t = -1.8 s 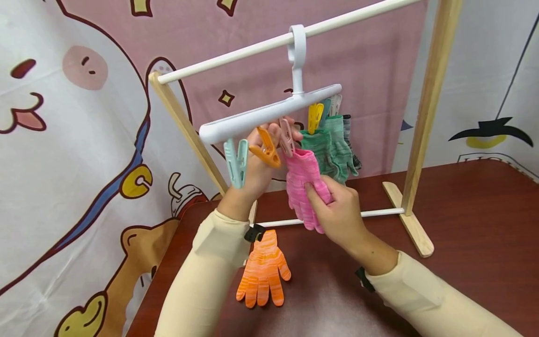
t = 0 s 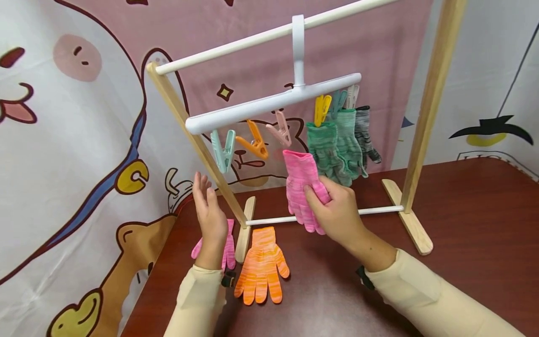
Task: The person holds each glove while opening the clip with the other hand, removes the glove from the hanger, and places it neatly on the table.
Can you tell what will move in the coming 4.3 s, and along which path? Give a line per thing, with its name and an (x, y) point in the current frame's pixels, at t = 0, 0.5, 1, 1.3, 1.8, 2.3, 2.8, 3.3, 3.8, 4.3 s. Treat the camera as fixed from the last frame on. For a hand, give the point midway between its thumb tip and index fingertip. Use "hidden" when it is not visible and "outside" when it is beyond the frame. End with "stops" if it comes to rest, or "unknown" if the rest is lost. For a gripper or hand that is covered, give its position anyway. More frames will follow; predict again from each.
pink knit glove: (304, 191) (303, 193) (298, 206) (299, 218) (298, 241) (300, 252) (302, 257) (305, 259) stops
left hand: (209, 179) (225, 184) (228, 188) stops
right hand: (313, 192) (313, 193) (304, 198) (303, 209) (300, 229) (303, 236) (311, 240) (313, 235) (316, 233) (314, 219)

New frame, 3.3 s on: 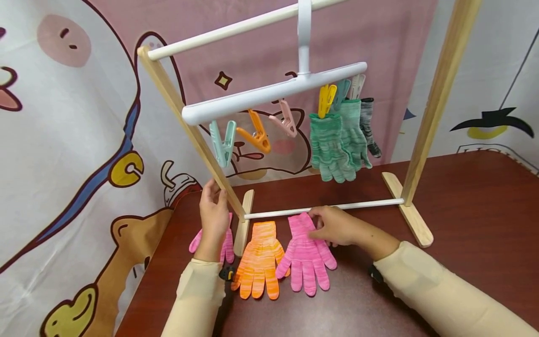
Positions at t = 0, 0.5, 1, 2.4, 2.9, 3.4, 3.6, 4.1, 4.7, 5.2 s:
green knit glove: (330, 147) (330, 147) (330, 147) (330, 147) (327, 147) (329, 152) (329, 157) (332, 162) stops
right hand: (314, 230) (317, 227) (316, 213) (351, 150) (345, 150) stops

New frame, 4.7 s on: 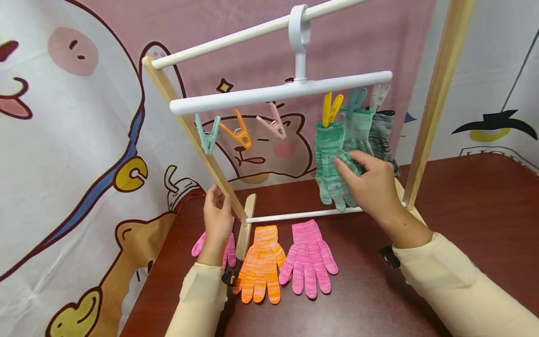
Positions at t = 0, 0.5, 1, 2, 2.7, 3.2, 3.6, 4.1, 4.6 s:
green knit glove: (333, 166) (334, 166) (336, 167) (335, 168) (334, 169) (333, 169) (333, 170) (332, 174) (332, 177)
left hand: (231, 188) (228, 186) (295, 158) (333, 102) (344, 99) (345, 100) (347, 101) (345, 99) (338, 101)
right hand: (343, 159) (344, 159) (346, 161) (344, 162) (344, 163) (346, 164) (346, 166) (347, 172) (349, 173)

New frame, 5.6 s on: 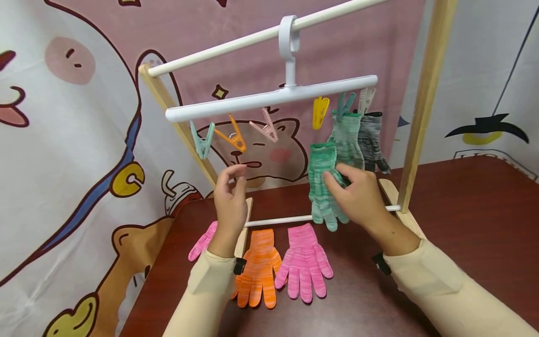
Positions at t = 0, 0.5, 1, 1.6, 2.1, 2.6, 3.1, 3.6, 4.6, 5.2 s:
green knit glove: (324, 185) (322, 188) (320, 193) (330, 217) (335, 246) (343, 255) (348, 258) (348, 259) stops
left hand: (250, 172) (214, 183) (220, 183) stops
right hand: (342, 180) (340, 183) (337, 185) (337, 200) (338, 229) (348, 237) (353, 236) (358, 242) (357, 222) (361, 161)

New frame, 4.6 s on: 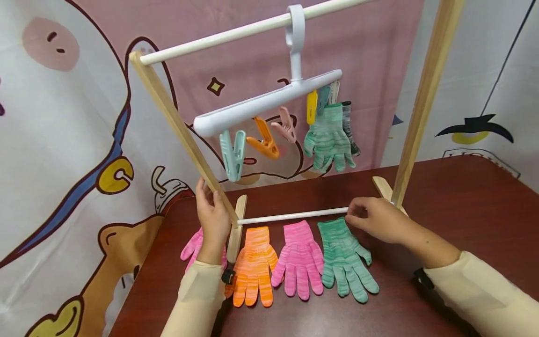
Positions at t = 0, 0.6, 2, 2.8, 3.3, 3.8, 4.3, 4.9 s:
gray and black knit glove: (349, 127) (349, 127) (349, 127) (344, 123) (349, 127) (356, 135) (368, 144) (380, 153)
right hand: (354, 219) (359, 158) (356, 130) (351, 133) (356, 138) (363, 142) (369, 146) (381, 156)

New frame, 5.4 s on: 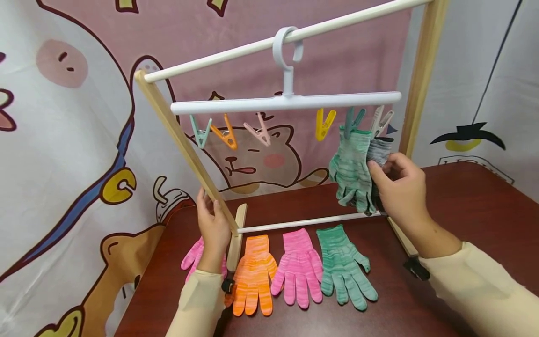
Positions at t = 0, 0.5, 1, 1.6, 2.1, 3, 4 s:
gray and black knit glove: (379, 163) (383, 164) (382, 165) (379, 166) (376, 170) (372, 173) (368, 191)
left hand: (217, 192) (216, 192) (247, 188) (344, 148) (376, 131) (390, 132) (390, 127)
right hand: (382, 166) (386, 168) (386, 168) (384, 169) (380, 172) (375, 178) (372, 178)

